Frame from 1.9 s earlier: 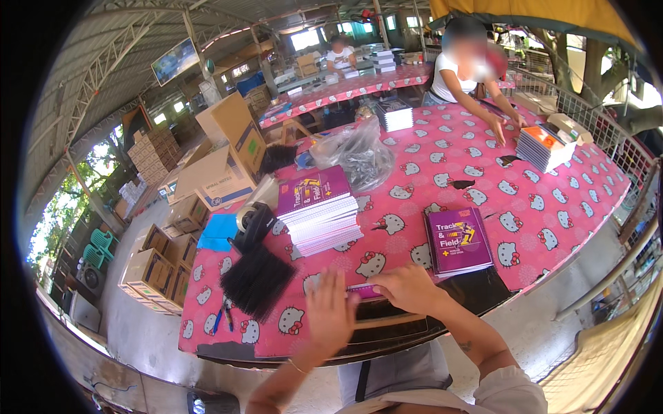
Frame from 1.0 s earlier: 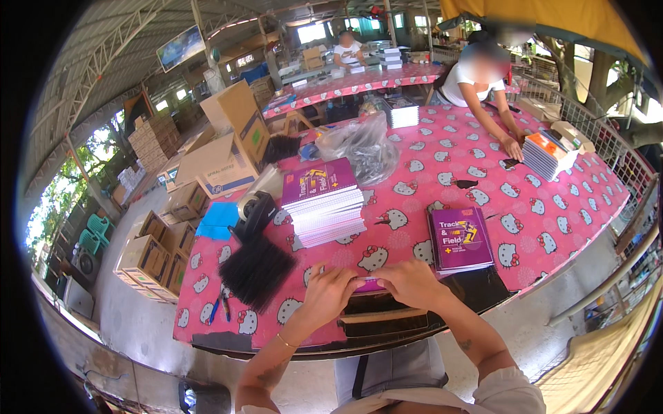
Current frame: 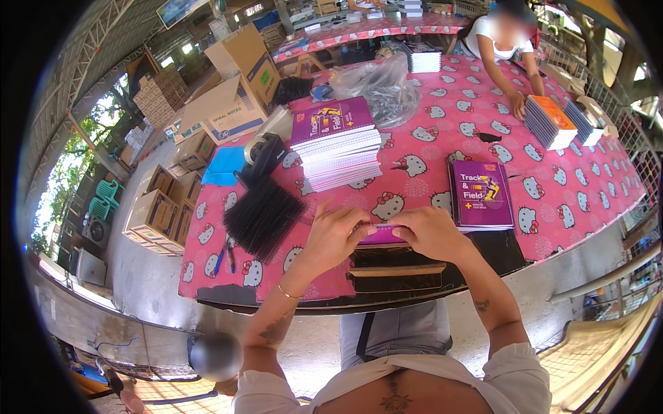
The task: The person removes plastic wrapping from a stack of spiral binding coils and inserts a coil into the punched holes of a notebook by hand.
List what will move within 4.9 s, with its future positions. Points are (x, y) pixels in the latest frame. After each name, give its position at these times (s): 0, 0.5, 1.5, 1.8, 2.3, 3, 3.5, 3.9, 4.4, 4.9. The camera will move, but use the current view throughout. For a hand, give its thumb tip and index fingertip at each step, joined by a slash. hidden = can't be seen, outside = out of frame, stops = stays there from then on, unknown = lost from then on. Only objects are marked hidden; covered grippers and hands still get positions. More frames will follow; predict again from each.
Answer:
purple Track & Field notebook: (381, 235) (382, 236) (381, 239) (378, 240) (375, 239) (371, 239) (369, 240) (371, 239) (375, 240) (440, 213)
thin black spiral coil: (363, 227) (373, 227) (377, 230) (376, 232) (375, 232) (370, 232) (369, 233) (371, 231) (375, 234) (437, 240)
left hand: (373, 235)/(365, 217) (399, 269)/(376, 230) (410, 280)/(388, 239) (411, 276)/(386, 233) (415, 263)/(385, 222) (410, 269)/(383, 226) (420, 273)/(397, 228) (424, 274)/(404, 227) (413, 242)/(408, 234) (411, 244)/(413, 232)
right hand: (396, 231)/(393, 224) (396, 231)/(391, 224) (404, 243)/(404, 232) (408, 244)/(405, 233) (405, 247)/(399, 235) (403, 246)/(399, 232) (405, 249)/(401, 232) (406, 251)/(403, 233) (428, 239)/(425, 234) (427, 279)/(469, 222)

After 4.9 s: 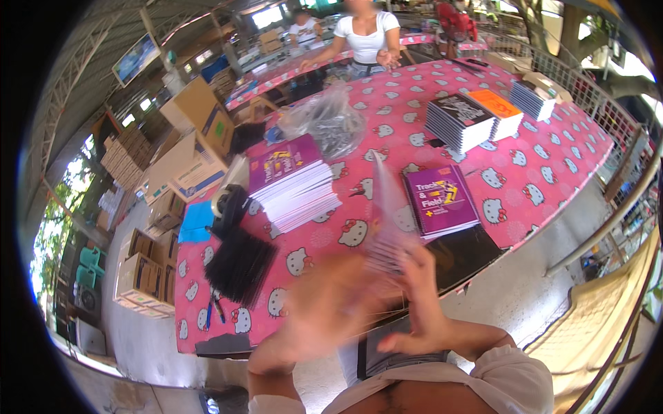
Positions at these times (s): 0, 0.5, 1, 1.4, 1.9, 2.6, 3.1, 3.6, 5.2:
purple Track & Field notebook: (381, 233) (443, 201) stops
purple Track & Field notebook: (285, 162) (277, 160) (358, 246) (364, 250) (348, 269) (362, 259) (363, 255) stops
thin black spiral coil: hidden hidden hidden hidden hidden (259, 273) (276, 282) (277, 284) (275, 272)
left hand: (359, 269)/(356, 258) (269, 181)/(270, 170) (341, 241)/(349, 225) (344, 247)/(354, 230) (338, 277)/(335, 259) (266, 275)/(259, 270) (292, 278)/(282, 262) (304, 273)/(302, 270) (311, 263)/(308, 261)
right hand: (385, 296)/(411, 234) (448, 197)/(459, 162) (386, 265)/(387, 251) (390, 265)/(389, 252) (372, 285)/(376, 252) (388, 263)/(392, 240) (324, 265)/(321, 258) (323, 264)/(320, 258) (341, 259)/(333, 253)

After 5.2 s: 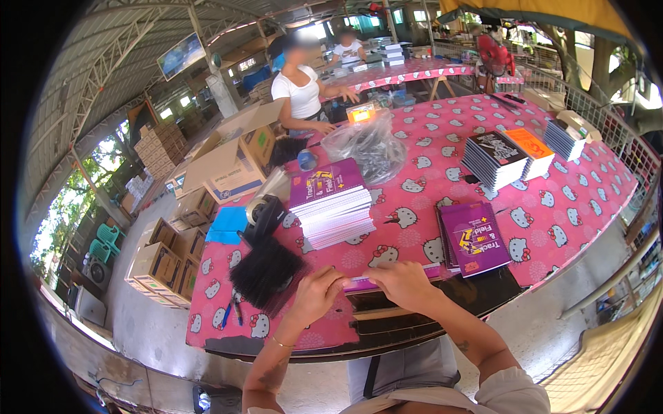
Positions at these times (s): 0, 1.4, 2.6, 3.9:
thin black spiral coil: (309, 284) (309, 284) (367, 274) (398, 277)
left hand: (345, 280)/(342, 278) (345, 285)/(338, 277) (387, 306)/(363, 276) (401, 309)/(380, 275)
right hand: (375, 281)/(367, 274) (355, 282)/(356, 277) (401, 281)/(390, 270) (408, 285)/(405, 274)

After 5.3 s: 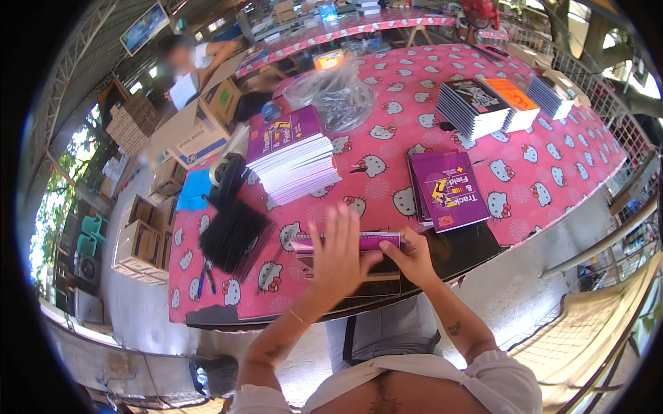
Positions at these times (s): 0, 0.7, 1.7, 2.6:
purple Track & Field notebook: (347, 243) (339, 248) (347, 266) (353, 223)
thin black spiral coil: (347, 235) (337, 241) (349, 263) (351, 219)
left hand: (383, 261)/(350, 222) (398, 264)/(371, 223) (312, 263)/(321, 245) (229, 245)/(221, 241)
right hand: (382, 245)/(383, 239) (382, 251)/(377, 239) (350, 306)/(342, 293) (319, 229)/(319, 222)

